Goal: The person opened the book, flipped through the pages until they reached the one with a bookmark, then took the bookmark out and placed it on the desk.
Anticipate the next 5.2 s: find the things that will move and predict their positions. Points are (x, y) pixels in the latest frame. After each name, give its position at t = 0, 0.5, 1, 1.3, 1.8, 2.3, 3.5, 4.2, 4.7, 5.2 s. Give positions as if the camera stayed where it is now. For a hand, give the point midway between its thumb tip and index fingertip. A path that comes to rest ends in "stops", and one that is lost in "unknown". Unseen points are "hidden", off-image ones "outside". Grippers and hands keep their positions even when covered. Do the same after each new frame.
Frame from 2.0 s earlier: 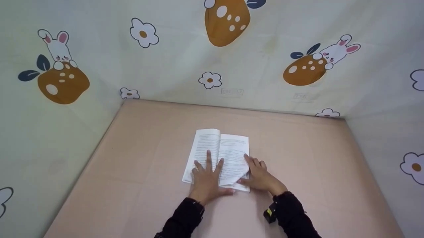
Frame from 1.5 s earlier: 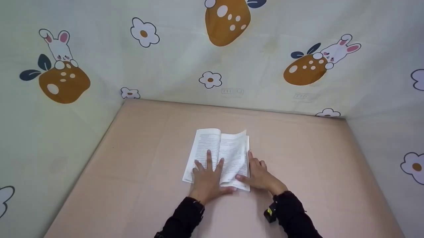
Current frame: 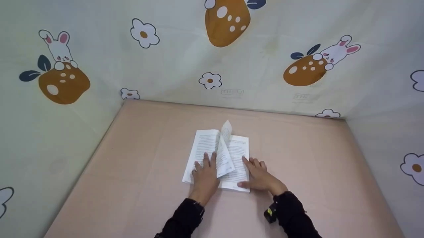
left hand: (212, 167) (207, 161) (208, 163) (209, 163) (216, 165) (218, 166) (219, 168) (223, 170) (225, 175) (226, 176)

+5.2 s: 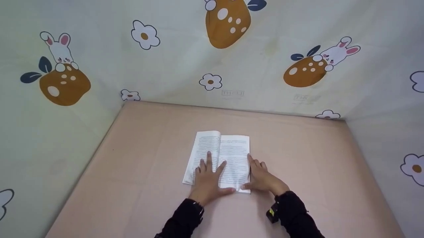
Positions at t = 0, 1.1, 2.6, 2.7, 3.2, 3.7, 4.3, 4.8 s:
left hand: (227, 177) (226, 176) (208, 163) (208, 164) (214, 163) (218, 168) stops

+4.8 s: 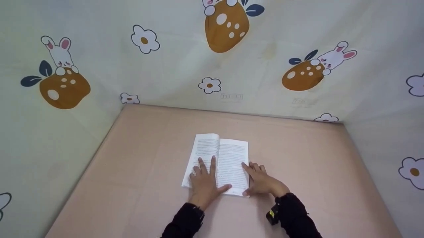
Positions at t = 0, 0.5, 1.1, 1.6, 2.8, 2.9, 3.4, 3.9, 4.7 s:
left hand: (220, 173) (220, 174) (222, 179) (221, 179) (211, 172) (211, 171) (208, 166) (210, 168) (216, 169)
right hand: (240, 180) (239, 179) (241, 175) (244, 168) (239, 179) stops

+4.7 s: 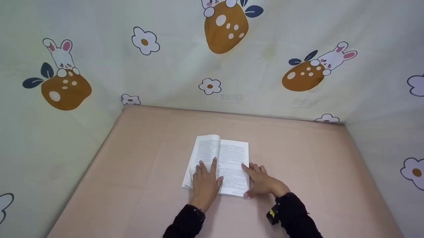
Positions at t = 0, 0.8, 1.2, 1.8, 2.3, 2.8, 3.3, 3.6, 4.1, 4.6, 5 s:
left hand: (216, 169) (221, 174) (225, 178) (221, 177) (212, 170) (208, 166) (207, 168) (205, 168) (216, 171) (224, 176) (225, 181)
right hand: (240, 181) (240, 181) (238, 179) (241, 172) (238, 179) (238, 180) (239, 180) (240, 180) (240, 181) (239, 179) (240, 176)

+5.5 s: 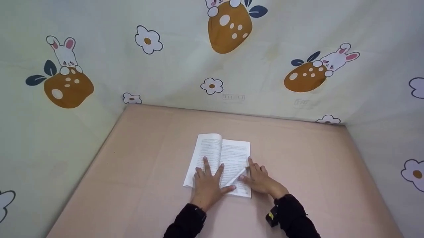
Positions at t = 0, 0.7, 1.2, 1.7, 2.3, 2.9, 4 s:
left hand: (226, 178) (214, 167) (209, 166) (208, 168) (215, 169) (224, 175) (226, 181)
right hand: (242, 169) (239, 177) (239, 178) (239, 178) (240, 180) (240, 180) (242, 177)

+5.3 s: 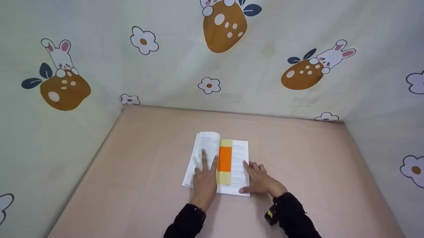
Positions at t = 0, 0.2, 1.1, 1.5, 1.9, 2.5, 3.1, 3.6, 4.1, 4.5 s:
orange and yellow bookmark: (225, 161) (225, 161) (225, 161) (225, 161) (224, 159) (242, 163) (266, 168) (273, 170) stops
right hand: (239, 179) (239, 178) (230, 172) (224, 174) (222, 177) (244, 183) (269, 188) (279, 191) (280, 190) (263, 181)

